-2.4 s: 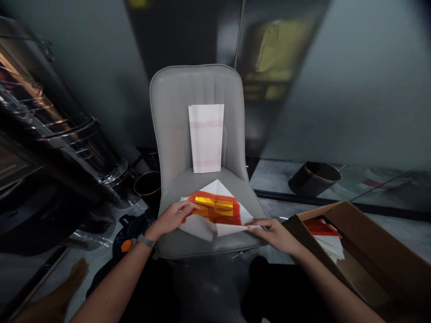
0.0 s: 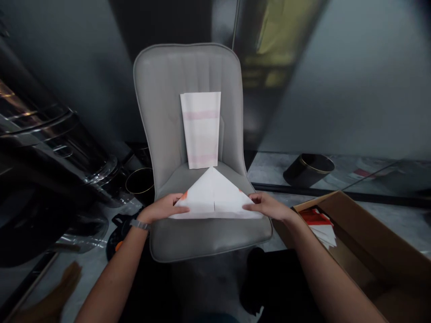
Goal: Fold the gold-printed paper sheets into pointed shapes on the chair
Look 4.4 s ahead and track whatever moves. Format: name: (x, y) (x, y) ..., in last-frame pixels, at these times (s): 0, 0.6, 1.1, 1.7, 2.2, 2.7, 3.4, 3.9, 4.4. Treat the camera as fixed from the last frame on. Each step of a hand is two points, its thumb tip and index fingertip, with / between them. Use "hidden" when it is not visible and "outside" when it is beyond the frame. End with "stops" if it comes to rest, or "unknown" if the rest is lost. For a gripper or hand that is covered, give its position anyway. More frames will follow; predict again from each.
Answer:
white paper sheet with gold and orange print: (214, 197) (212, 227) (212, 226) (217, 211) (218, 203) (217, 200) (212, 191) stops
left hand: (190, 209)/(191, 205) (207, 222)/(213, 209) (224, 232)/(230, 215) (183, 220)/(184, 216) (204, 186)/(207, 180) (203, 188)/(206, 182) (203, 190)/(202, 180) (214, 194)/(212, 181) (215, 196)/(214, 180)
right hand: (243, 208)/(247, 211) (248, 249)/(230, 238) (237, 264)/(220, 259) (230, 213)/(231, 217) (231, 213)/(231, 215) (231, 203)/(230, 206) (225, 182)/(224, 175) (218, 181)/(214, 173) (216, 186)/(210, 175)

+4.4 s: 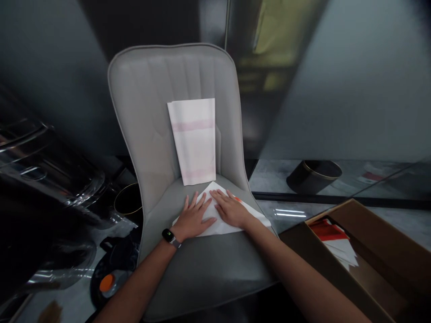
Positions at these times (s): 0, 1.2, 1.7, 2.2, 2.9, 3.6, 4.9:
white paper sheet with gold and orange print: (215, 214) (213, 214) (218, 217) (217, 236) (218, 248) (208, 248) (200, 234)
left hand: (216, 220)/(213, 198) (207, 194)/(206, 184) (199, 212)/(199, 203) (200, 220)/(194, 226) (207, 216)/(206, 216) (206, 211)/(207, 209) (193, 202)/(194, 199)
right hand: (217, 207)/(209, 193) (218, 206)/(214, 195) (227, 203)/(224, 194) (222, 213)/(224, 211) (215, 209)/(215, 212) (206, 211)/(208, 216) (202, 242)/(201, 220)

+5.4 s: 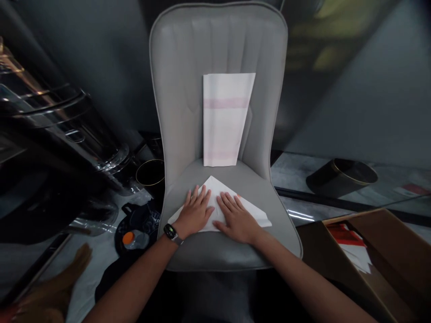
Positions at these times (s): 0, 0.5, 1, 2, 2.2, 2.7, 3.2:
left hand: (212, 209)/(210, 193) (214, 210)/(210, 193) (213, 217)/(213, 202) (214, 210)/(218, 199) (214, 209)/(217, 196) stops
right hand: (212, 224)/(215, 198) (213, 224)/(217, 199) (213, 228)/(216, 198) (210, 230)/(214, 197) (216, 203)/(213, 198) (212, 191)/(207, 178) (208, 185)/(210, 173)

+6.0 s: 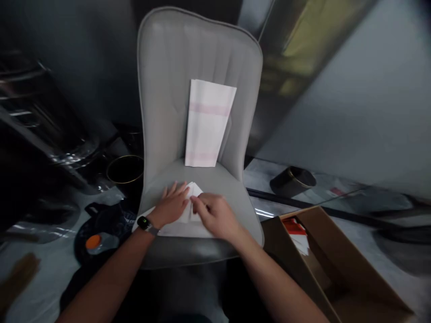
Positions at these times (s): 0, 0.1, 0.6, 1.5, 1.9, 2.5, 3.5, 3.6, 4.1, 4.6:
white paper sheet with gold and orange print: (191, 215) (191, 215) (188, 218) (190, 216) (189, 217) (187, 216) (186, 216) (186, 217) (187, 219) (183, 217)
left hand: (186, 199)/(191, 190) (187, 203)/(191, 191) (190, 206)/(192, 192) (190, 201)/(195, 189) (188, 198)/(193, 185) (187, 202)/(190, 188) (185, 198)/(189, 186) (187, 196)/(191, 186) (191, 198)/(193, 186) (171, 210)/(170, 194)
right hand: (193, 199)/(191, 206) (194, 199)/(193, 194) (193, 207)/(193, 192) (194, 206)/(193, 191) (194, 207)/(193, 192) (193, 206)/(192, 192) (191, 208)/(185, 197) stops

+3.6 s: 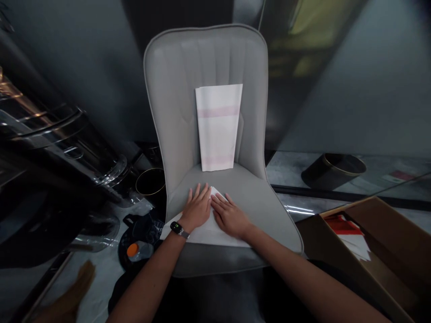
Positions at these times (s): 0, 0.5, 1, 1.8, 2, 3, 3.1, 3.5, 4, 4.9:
left hand: (209, 201)/(211, 190) (213, 202)/(214, 190) (196, 216)/(193, 200) (178, 217)/(176, 212) (180, 215)/(178, 215) (208, 200)/(208, 188) (207, 201)/(207, 188) (207, 210)/(204, 196) (210, 210)/(207, 195) (215, 212)/(213, 197)
right hand: (215, 212)/(207, 201) (215, 214)/(207, 202) (215, 214)/(207, 203) (231, 202)/(231, 198) (230, 209)/(229, 206) (216, 218)/(213, 203) (215, 220)/(213, 204) (215, 220)/(213, 203) (214, 220)/(214, 202) (216, 257)/(221, 223)

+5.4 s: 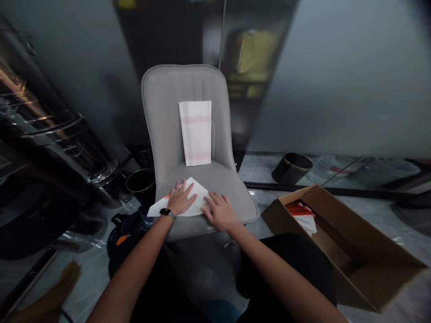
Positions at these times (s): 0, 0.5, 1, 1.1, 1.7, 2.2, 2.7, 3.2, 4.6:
white paper sheet with gold and orange print: (192, 200) (194, 203) (190, 203) (191, 204) (192, 204) (192, 205) (199, 172) (200, 195) (200, 194)
left hand: (196, 196)/(193, 184) (197, 197)/(194, 186) (214, 228)/(207, 207) (211, 235)/(202, 212) (155, 212)/(153, 206) (183, 199)/(179, 196) (183, 184)/(191, 176) (198, 215)/(199, 200) (202, 212)/(201, 202)
right hand: (203, 208)/(205, 198) (203, 203)/(201, 193) (206, 206)/(202, 195) (205, 206)/(202, 195) (205, 207)/(202, 196) (205, 197)/(203, 190) (218, 181)/(209, 177) (206, 227)/(200, 209) (211, 206)/(211, 190)

